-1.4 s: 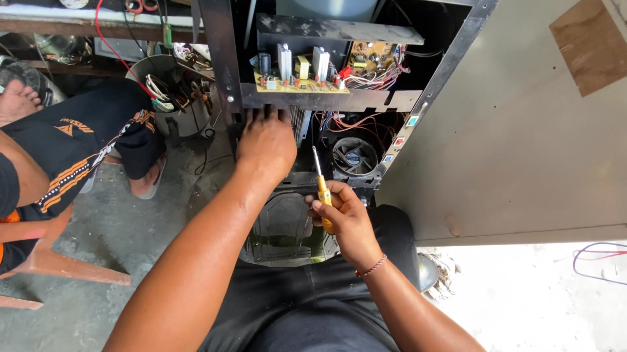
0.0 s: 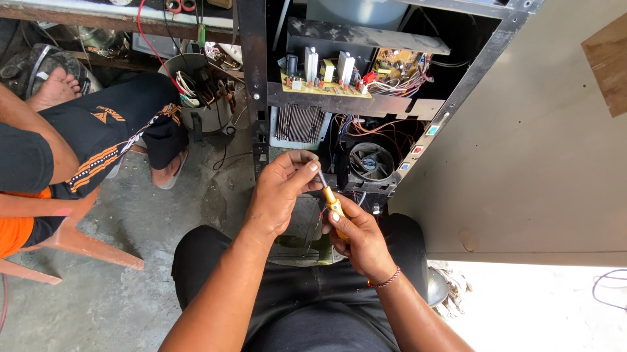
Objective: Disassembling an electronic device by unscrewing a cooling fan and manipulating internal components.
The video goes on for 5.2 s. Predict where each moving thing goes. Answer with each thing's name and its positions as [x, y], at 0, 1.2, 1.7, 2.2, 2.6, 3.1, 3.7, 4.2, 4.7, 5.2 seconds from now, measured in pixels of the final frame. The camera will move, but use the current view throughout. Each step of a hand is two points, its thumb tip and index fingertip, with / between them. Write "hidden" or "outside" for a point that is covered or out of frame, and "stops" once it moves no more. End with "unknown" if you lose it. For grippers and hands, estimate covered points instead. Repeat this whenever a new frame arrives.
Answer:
yellow-handled screwdriver: [332, 202] [341, 200] [340, 198] [346, 198] [348, 197] [346, 197] [349, 198] [347, 199] [347, 200] [338, 201]
left hand: [314, 164]/[315, 158] [222, 186]/[206, 178] [271, 199]/[265, 191] [310, 156]/[309, 121] [316, 150]/[308, 111] [315, 146]/[308, 112] [315, 155]/[310, 111] [303, 169]/[302, 142] [308, 171]/[301, 162] [231, 199]/[220, 191]
right hand: [333, 215]/[324, 195] [333, 214]/[331, 213] [332, 212]/[331, 210] [338, 213]/[336, 211] [340, 212]/[337, 209] [337, 212]/[336, 209] [340, 213]/[338, 210] [339, 215]/[337, 211] [340, 214]/[338, 210] [331, 215]/[331, 212]

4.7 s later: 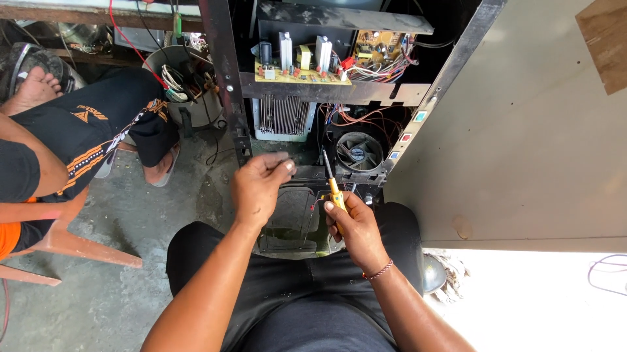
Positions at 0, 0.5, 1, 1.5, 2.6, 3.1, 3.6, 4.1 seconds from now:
yellow-handled screwdriver: [335, 192] [326, 193] [325, 192] [312, 172] [301, 157] stops
left hand: [293, 163]/[286, 154] [217, 195]/[205, 188] [280, 163]/[292, 141] [281, 121]/[294, 102] [284, 118]/[292, 95] [286, 124]/[290, 95] [285, 122]/[291, 96] [287, 116]/[292, 97]
right hand: [327, 206]/[326, 202] [319, 207]/[319, 205] [319, 205]/[317, 204] [311, 178]/[305, 176] [295, 163]/[292, 159] [292, 163]/[294, 156] [296, 161]/[290, 156] [298, 160]/[293, 163]

